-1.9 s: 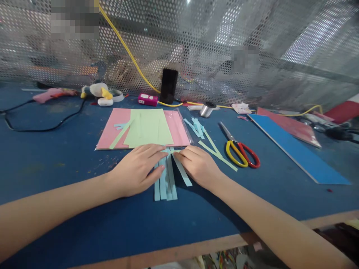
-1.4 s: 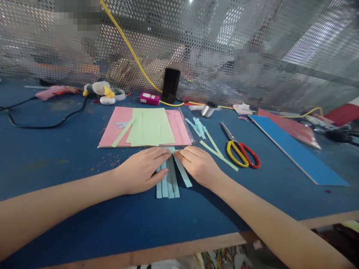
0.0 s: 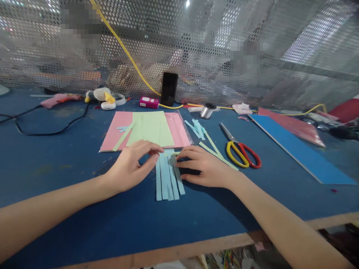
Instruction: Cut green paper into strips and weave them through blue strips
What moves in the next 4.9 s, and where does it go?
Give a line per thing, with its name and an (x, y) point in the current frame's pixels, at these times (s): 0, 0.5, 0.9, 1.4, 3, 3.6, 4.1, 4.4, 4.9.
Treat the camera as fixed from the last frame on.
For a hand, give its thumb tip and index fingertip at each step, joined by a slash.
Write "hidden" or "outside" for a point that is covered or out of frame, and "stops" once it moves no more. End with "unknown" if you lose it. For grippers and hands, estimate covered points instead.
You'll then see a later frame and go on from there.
light blue paper strip: (122, 129) (122, 129) (122, 129) (122, 129) (124, 130) (125, 130) (113, 113) (123, 118) (188, 155)
left hand: (156, 153)/(162, 153) (164, 181)/(168, 175) (154, 158)/(153, 154) unknown
right hand: (182, 176)/(175, 170) (184, 193)/(176, 175) (183, 186)/(176, 172) (186, 165)/(178, 159) (197, 149)/(189, 158) (193, 152)/(188, 160) (193, 151)/(192, 162) (191, 152)/(190, 158) (192, 156)/(180, 146)

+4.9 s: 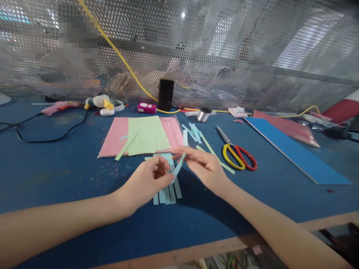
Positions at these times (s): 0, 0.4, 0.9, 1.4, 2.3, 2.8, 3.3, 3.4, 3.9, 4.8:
light blue paper strip: (182, 159) (189, 156) (195, 152) (179, 176) (190, 176) (184, 173) (183, 170) (183, 173) (178, 177) (178, 177)
left hand: (175, 175)/(168, 172) (175, 173)/(169, 172) (172, 185)/(178, 192) (182, 171)/(179, 183) (170, 178)/(172, 162) (167, 179)/(169, 162) (167, 179)/(169, 162) (167, 179)/(169, 162) (166, 178)/(169, 165) (169, 180)/(174, 165)
right hand: (186, 160)/(174, 150) (191, 148)/(198, 131) (191, 145)/(190, 140) (184, 155)/(178, 145) (174, 156)/(180, 165) (168, 155)/(176, 161) (166, 155)/(175, 160) (165, 155)/(174, 161) (177, 150)/(186, 157) (175, 135)/(176, 130)

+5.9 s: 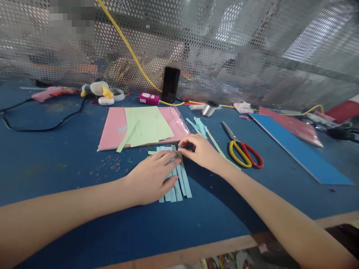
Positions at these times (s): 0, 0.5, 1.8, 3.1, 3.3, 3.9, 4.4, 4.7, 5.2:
left hand: (178, 177)/(182, 161) (178, 177)/(182, 161) (177, 177)/(180, 161) (176, 176)/(173, 160) stops
right hand: (180, 149)/(180, 148) (179, 149)/(179, 150) (178, 148)/(173, 147) (177, 145)/(173, 147) stops

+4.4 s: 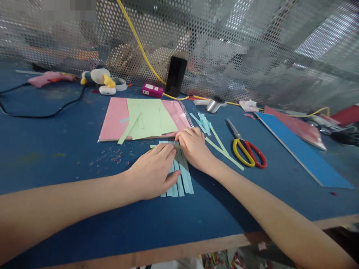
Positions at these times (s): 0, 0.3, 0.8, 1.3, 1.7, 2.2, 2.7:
left hand: (180, 171)/(176, 156) (180, 171)/(176, 157) (180, 171)/(177, 156) (180, 171)/(176, 157) (181, 172)/(181, 152) stops
right hand: (181, 138)/(176, 142) (180, 138)/(177, 143) (180, 138)/(176, 143) (187, 134)/(181, 138) (184, 148)/(181, 142) stops

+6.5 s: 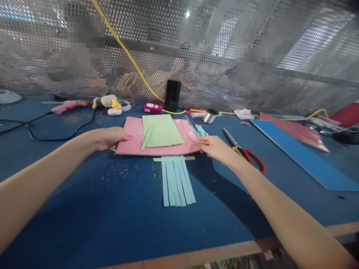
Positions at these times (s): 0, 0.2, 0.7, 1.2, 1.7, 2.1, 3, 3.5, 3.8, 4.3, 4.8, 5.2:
green paper strip: hidden hidden hidden hidden (225, 163) (226, 167) (196, 160) (187, 147) (200, 154) (201, 166) (202, 167) (203, 168)
left hand: (135, 142)/(137, 139) (136, 143)/(137, 142) (144, 136)/(141, 131) (164, 159)/(168, 156) (168, 164)/(169, 159) (167, 161)/(172, 157) (182, 158)/(178, 147) (185, 143)/(179, 145) (176, 173)/(182, 171) (184, 208)/(182, 204) (189, 221)/(189, 205) (191, 220)/(192, 204)
right hand: (198, 146)/(193, 147) (198, 146)/(195, 146) (197, 144)/(194, 140) (190, 155)/(176, 156) (214, 153)/(217, 153) (222, 162)/(217, 155) (199, 161)/(193, 143) (189, 148)/(188, 150) (200, 153)/(204, 158) (198, 163)/(206, 167) (197, 165)/(208, 169) (199, 166)/(209, 170)

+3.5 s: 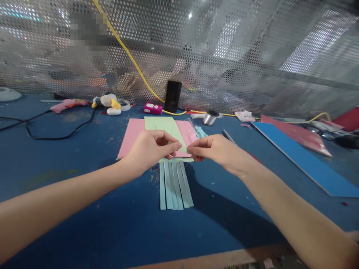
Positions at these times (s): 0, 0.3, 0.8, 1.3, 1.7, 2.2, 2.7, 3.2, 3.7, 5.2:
green paper strip: (185, 149) (199, 157) (199, 168) (200, 170) (202, 170) (205, 166) (202, 166) (202, 171) (201, 172) (196, 175)
left hand: (183, 145)/(177, 147) (173, 175)/(179, 174) (180, 213)/(178, 208) (185, 226)/(186, 209) (187, 225)/(189, 208) (185, 225)/(189, 209) (185, 225)/(187, 210) (186, 231)/(189, 209) (183, 232)/(176, 223) (186, 219)/(185, 200)
right hand: (187, 150)/(187, 152) (199, 156)/(203, 160) (196, 166)/(204, 170) (196, 168)/(206, 172) (197, 168)/(208, 173) (201, 164)/(212, 169) (200, 165)/(212, 170) (199, 169)/(209, 173) (198, 171)/(209, 175) (196, 175)/(200, 180)

